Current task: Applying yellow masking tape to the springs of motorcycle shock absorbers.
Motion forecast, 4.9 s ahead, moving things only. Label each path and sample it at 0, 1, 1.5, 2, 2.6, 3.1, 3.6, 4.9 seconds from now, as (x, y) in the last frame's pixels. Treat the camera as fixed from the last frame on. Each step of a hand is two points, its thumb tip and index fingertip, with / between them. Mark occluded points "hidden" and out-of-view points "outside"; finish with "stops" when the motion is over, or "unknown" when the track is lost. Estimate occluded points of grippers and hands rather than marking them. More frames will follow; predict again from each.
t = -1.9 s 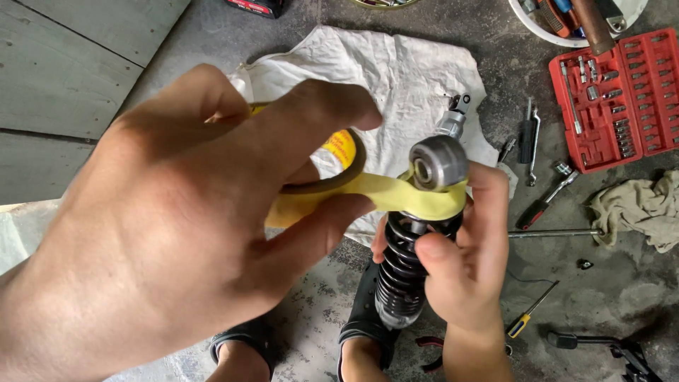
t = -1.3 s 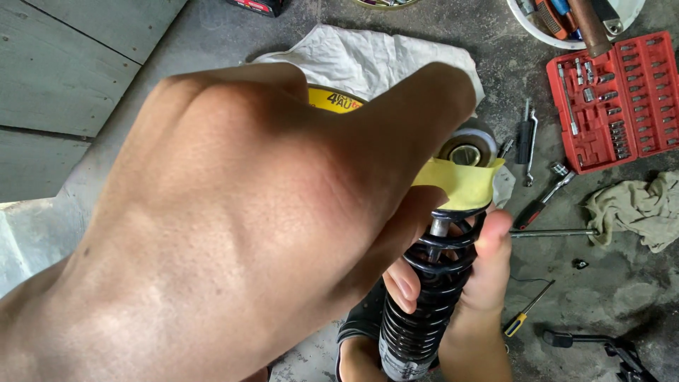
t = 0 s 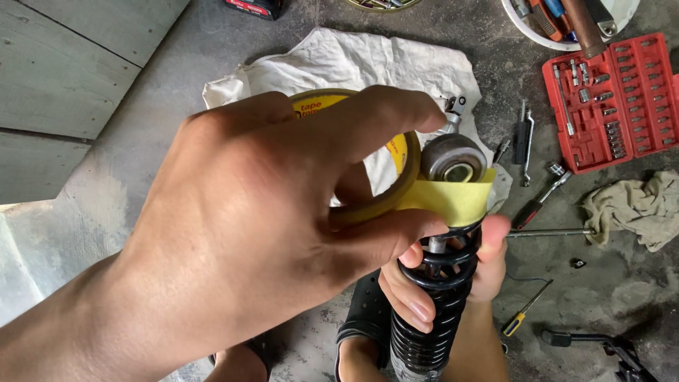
yellow masking tape roll: (345, 154) (320, 147) (293, 215) hidden hidden hidden hidden hidden
black coil shock absorber with taped end: (433, 281) (406, 282) (370, 280) (409, 340) outside outside outside outside
left hand: (428, 223)/(430, 121) (429, 241)/(380, 196) (392, 265)/(365, 215) unknown
right hand: (512, 220)/(411, 257) (452, 249)/(366, 221) (384, 257)/(369, 193) (470, 288)/(404, 238) outside outside outside unknown

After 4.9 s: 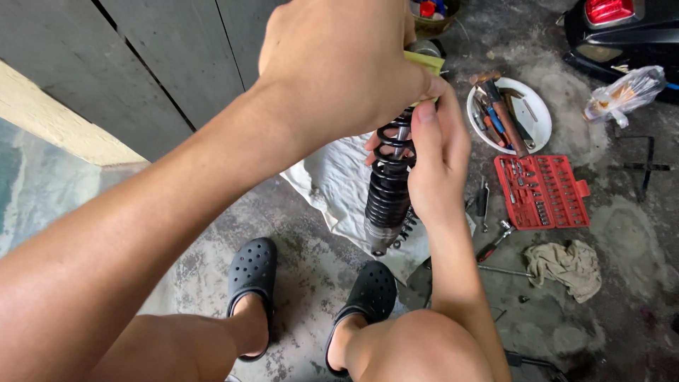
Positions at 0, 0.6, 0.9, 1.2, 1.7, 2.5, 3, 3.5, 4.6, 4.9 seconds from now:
yellow masking tape roll: hidden hidden (389, 110) (395, 87) (406, 115) (395, 64) (434, 150) (370, 132) (382, 141) (357, 155)
black coil shock absorber with taped end: (392, 170) (390, 200) (410, 206) (403, 206) (406, 239) (403, 201) (413, 239) (414, 197) (411, 220) (396, 221)
left hand: (420, 85)/(395, 59) (428, 147)/(412, 128) (445, 187)/(468, 112) (436, 165)/(467, 112) (415, 191)/(448, 162) (440, 146)/(459, 89) (437, 183)/(488, 159) (405, 205)/(427, 180) (401, 193)/(380, 176) (365, 187)/(353, 188)
right hand: (425, 102)/(403, 93) (428, 168)/(420, 148) (438, 192)/(438, 152) (451, 195)/(390, 173) (464, 199)/(384, 220) (448, 179)/(427, 150) (469, 214)/(369, 190) (391, 203)/(384, 169) (414, 214)/(402, 190) (403, 196)/(390, 193)

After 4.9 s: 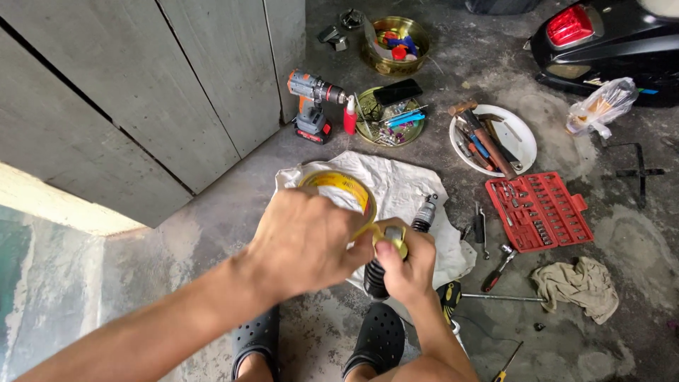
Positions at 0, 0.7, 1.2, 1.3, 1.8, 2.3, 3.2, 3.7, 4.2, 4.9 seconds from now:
yellow masking tape roll: (336, 204) (363, 238) (321, 198) (319, 197) (315, 200) (321, 215) (199, 200) (243, 266) (294, 291) (313, 284)
black coil shock absorber with taped end: (380, 265) (387, 285) (352, 246) (352, 246) (339, 252) (325, 252) (364, 261) (380, 261) (364, 262) (311, 239)
left hand: (345, 234)/(334, 236) (377, 328)/(361, 267) (353, 270)/(337, 219) (350, 270)/(333, 230) (338, 282)/(334, 221) (314, 253)/(328, 236) (215, 239)/(242, 209) (258, 289)/(260, 279) (296, 310)/(298, 308) (313, 312)/(317, 298)
right hand: (382, 241)/(373, 236) (470, 272)/(412, 253) (442, 215)/(439, 202) (466, 212)/(445, 208) (441, 247)/(436, 227) (411, 251)/(406, 243) (354, 311)/(354, 308) (363, 296)/(375, 297) (348, 300)/(376, 289) (316, 311)/(330, 267)

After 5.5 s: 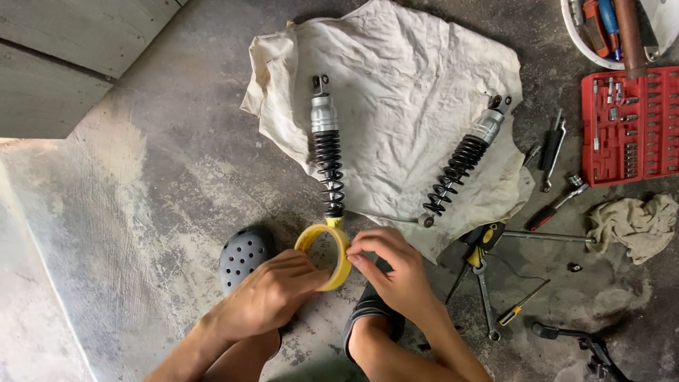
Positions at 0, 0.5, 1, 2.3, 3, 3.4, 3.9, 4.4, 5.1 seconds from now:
yellow masking tape roll: (323, 257) (301, 259) (300, 252) (248, 226) (273, 222) (291, 243) (299, 242) (308, 244) (320, 246)
black coil shock absorber with taped end: (328, 152) (328, 152) (328, 152) (328, 152) (320, 159) (325, 168) (342, 177) stops
left hand: (316, 296)/(329, 277) (335, 282)/(334, 222) (319, 248)/(316, 246) (271, 225)/(273, 222) (314, 199)/(311, 205) (316, 218)/(319, 227) (326, 221)/(327, 230) (329, 224)/(326, 229) (341, 217)/(339, 226)
right hand: (353, 257)/(354, 250) (348, 262)/(350, 253) (353, 232)/(354, 225) (312, 219)/(342, 186) (337, 204)/(336, 190) (344, 222)/(338, 212) (351, 225)/(352, 208) (342, 230)/(358, 205) (345, 230)/(361, 204)

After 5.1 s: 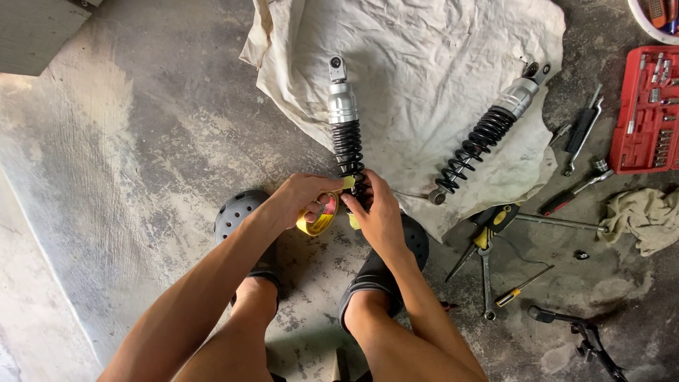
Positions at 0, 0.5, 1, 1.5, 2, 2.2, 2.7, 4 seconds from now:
black coil shock absorber with taped end: (347, 144) (347, 141) (348, 139) (355, 137) (360, 137) (361, 137) (362, 132) (356, 153)
left hand: (341, 182)/(337, 191) (341, 179)/(341, 189) (346, 178)/(344, 189) (352, 175)/(345, 180) (350, 173)/(334, 179) (356, 173)/(329, 181) (348, 160)/(334, 168) (344, 161)/(327, 165)
right hand: (344, 196)/(364, 169) (356, 177)/(361, 174) (360, 174)/(360, 173) (364, 169)/(364, 167) (366, 168)/(365, 165) (366, 166)/(365, 162) (369, 159)/(367, 154) (365, 160)/(364, 157)

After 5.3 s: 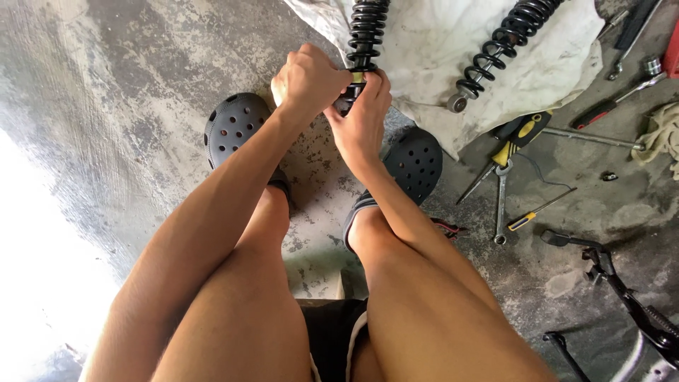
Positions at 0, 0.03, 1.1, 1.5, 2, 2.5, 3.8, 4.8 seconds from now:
yellow masking tape roll: hidden hidden (280, 92) hidden hidden hidden (294, 88) (323, 113)
black coil shock absorber with taped end: (366, 37) (367, 36) (367, 28) (366, 27) (365, 26) (371, 20) (380, 24) (379, 27)
left hand: (345, 77)/(334, 81) (345, 77)/(336, 81) (341, 68)/(327, 72) (340, 68)/(336, 79) (340, 69)/(331, 76) (343, 101)/(327, 59) (357, 86)/(359, 66) (359, 73)/(345, 71)
right hand: (324, 102)/(364, 70) (326, 103)/(364, 70) (343, 98)/(373, 67) (343, 97)/(369, 63) (348, 98)/(364, 60) (353, 94)/(368, 62) (366, 93)/(380, 63) (367, 95)/(383, 64)

